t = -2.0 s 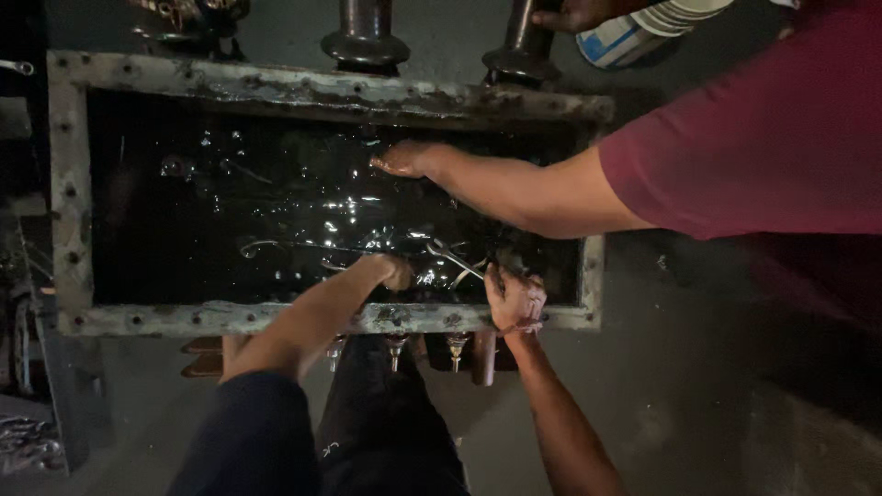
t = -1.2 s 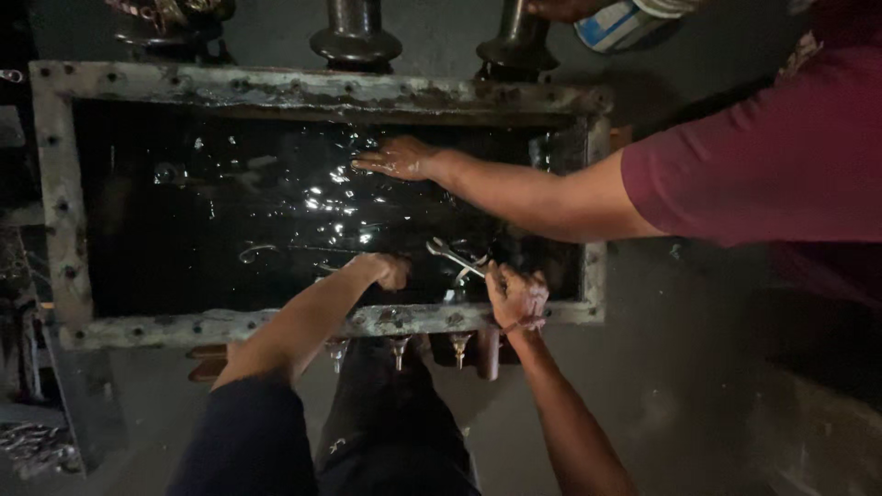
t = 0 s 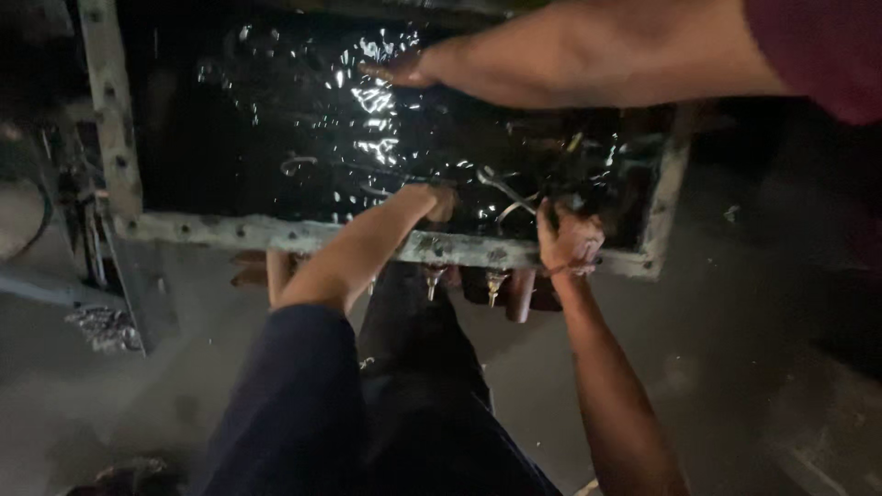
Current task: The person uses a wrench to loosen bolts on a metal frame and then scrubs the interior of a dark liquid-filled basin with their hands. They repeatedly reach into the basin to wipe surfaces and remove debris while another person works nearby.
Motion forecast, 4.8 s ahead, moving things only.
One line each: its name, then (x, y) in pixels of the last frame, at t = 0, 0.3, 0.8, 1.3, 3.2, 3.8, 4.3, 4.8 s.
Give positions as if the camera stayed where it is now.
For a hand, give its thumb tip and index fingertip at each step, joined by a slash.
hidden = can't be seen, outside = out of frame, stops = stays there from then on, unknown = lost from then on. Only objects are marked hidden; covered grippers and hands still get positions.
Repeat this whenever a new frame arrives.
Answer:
silver open-end wrench: (517, 197) (520, 197) (520, 196) (519, 194) hidden hidden (403, 184) (537, 274)
left hand: (446, 203)/(447, 206) (446, 201)/(447, 204) (445, 204)/(446, 207) (429, 198)/(451, 188) (100, 154)/(98, 144) (91, 163)/(70, 158) (50, 164)/(59, 157) (433, 155)/(433, 152)

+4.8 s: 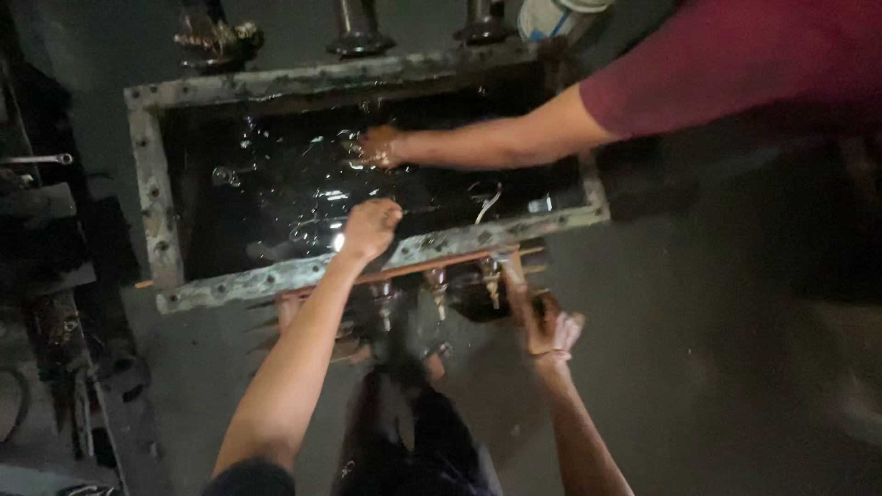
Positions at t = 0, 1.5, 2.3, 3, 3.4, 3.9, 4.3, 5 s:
silver open-end wrench: (517, 282) hidden hidden hidden hidden (511, 218) (520, 222) (505, 223)
left hand: (400, 211)/(400, 211) (438, 262)/(431, 264) (430, 263)/(424, 268) (423, 262)/(418, 267) (413, 262)/(409, 268) (417, 263)/(414, 270) (424, 260)/(421, 267) (428, 266)/(426, 274)
right hand: (519, 299)/(536, 291) (517, 239)/(530, 235) (510, 229)/(523, 228) (512, 217)/(528, 215) (511, 214)/(523, 205) (512, 214)/(526, 219) (511, 213)/(525, 205) (511, 223)/(535, 213)

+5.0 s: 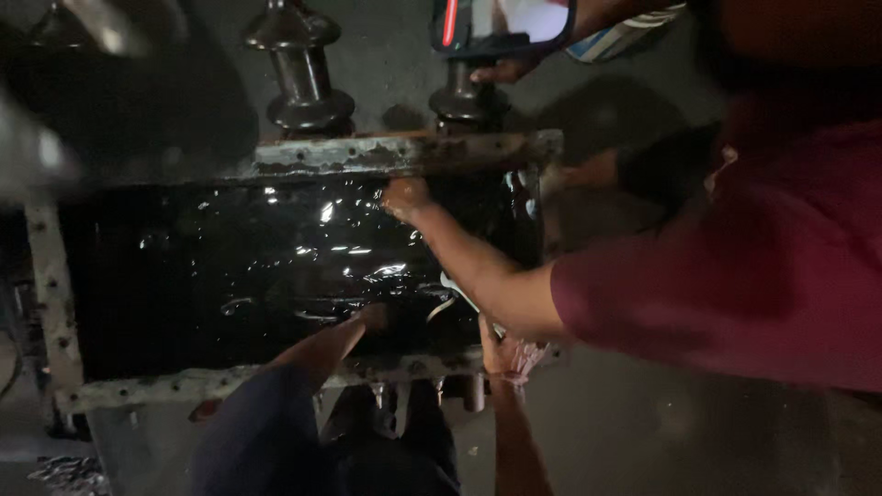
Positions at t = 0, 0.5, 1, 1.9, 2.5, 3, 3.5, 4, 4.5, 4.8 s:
left hand: (401, 309)/(400, 313) (396, 308)/(395, 312) (379, 316)/(379, 319) (381, 316)/(382, 322) (405, 303)/(401, 301) (398, 313)/(391, 312) (406, 311)/(397, 315) (399, 316)/(389, 319) (384, 312)/(376, 311) (379, 315)/(372, 312)
right hand: (482, 311)/(513, 300) (481, 308)/(511, 293) (483, 311)/(518, 307) (488, 310)/(504, 313) (482, 308)/(512, 295) (479, 308)/(504, 297) (476, 307)/(500, 295) (400, 204)/(398, 192) (412, 168)/(405, 180) (365, 226)/(378, 225)

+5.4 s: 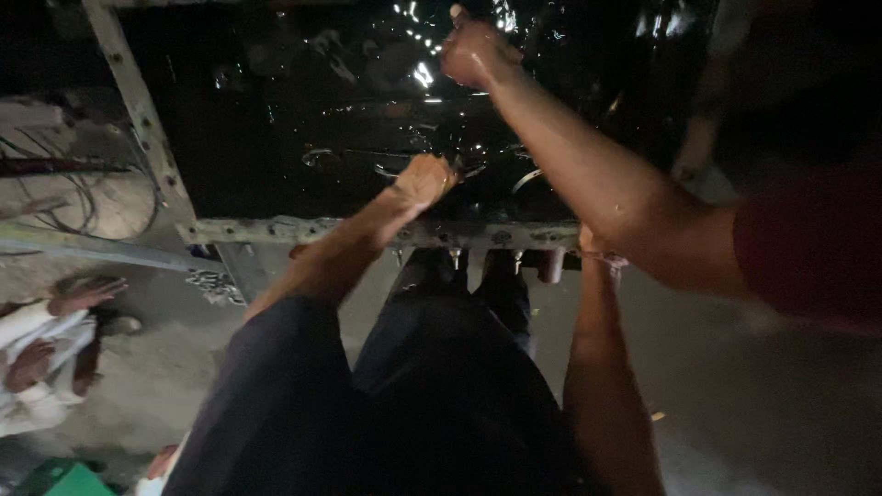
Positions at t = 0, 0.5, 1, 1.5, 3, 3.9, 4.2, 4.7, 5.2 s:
silver open-end wrench: hidden hidden (574, 150) (581, 159) (638, 163) (596, 191) (624, 179) (608, 188) (596, 190)
left hand: (455, 171)/(448, 175) (466, 162)/(470, 144) (505, 154)/(512, 131) (497, 153)/(502, 141) (572, 172)/(577, 166) (550, 168)/(555, 164) (572, 156)/(577, 154) (604, 153)/(610, 152) (617, 160)/(623, 160)
right hand: (453, 55)/(466, 53) (467, 49)/(487, 46) (475, 64)/(477, 54) (529, 83)/(554, 83) (624, 170)/(659, 202) (605, 193)/(640, 202) (640, 170)/(666, 182) (637, 195)/(668, 193) (621, 201)/(623, 181)

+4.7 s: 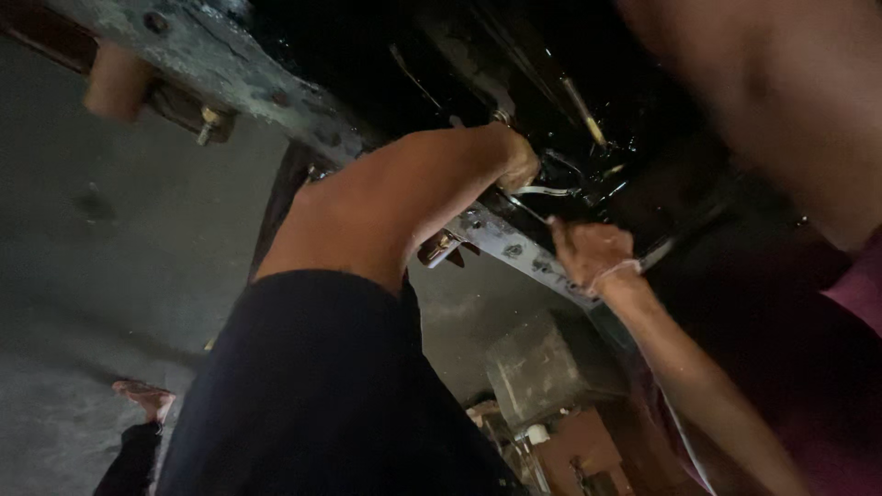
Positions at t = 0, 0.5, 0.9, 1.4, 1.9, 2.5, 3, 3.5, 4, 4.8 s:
silver open-end wrench: (533, 214) (535, 215) (558, 234) (582, 254) (639, 257) (612, 216) (588, 206) (593, 203) (532, 217) (520, 204)
left hand: (527, 173)/(527, 173) (534, 186)/(532, 186) (543, 192)/(539, 192) (550, 192)/(545, 194) (574, 222)/(570, 217) (503, 168)/(501, 163) (456, 139)/(449, 130) (458, 158)/(452, 156) (521, 168)/(514, 154) (528, 173)/(520, 163)
right hand: (559, 238)/(571, 245) (559, 242)/(557, 221) (551, 246)/(558, 241) (607, 276)/(607, 260) (622, 259)/(599, 283) (610, 209)/(584, 222) (585, 212)/(557, 233) (574, 220)/(565, 231) (551, 223)/(550, 261) (538, 229)/(539, 226)

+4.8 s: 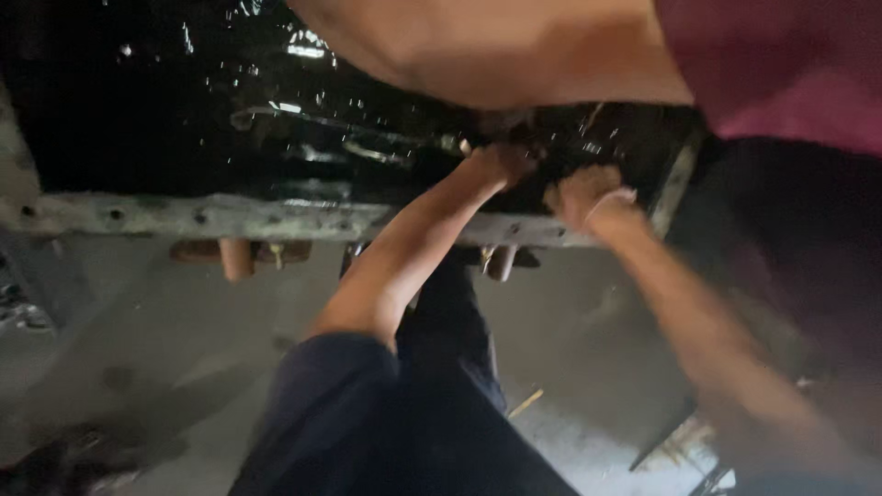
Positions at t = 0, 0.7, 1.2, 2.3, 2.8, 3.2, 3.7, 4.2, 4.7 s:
left hand: (539, 158)/(533, 153) (533, 148)/(532, 146) (541, 134)/(542, 132) (549, 112)/(552, 110) (543, 127)/(545, 123) (541, 124)/(543, 120) (531, 137)/(532, 134) (529, 166)/(531, 162) (534, 158)/(535, 155)
right hand: (574, 201)/(578, 197) (564, 177)/(585, 183) (539, 171)/(549, 168) (529, 155)/(537, 147) (533, 155)/(539, 144) (540, 186)/(543, 176) (545, 207)/(548, 202) (568, 192)/(596, 200) (581, 206)/(593, 205)

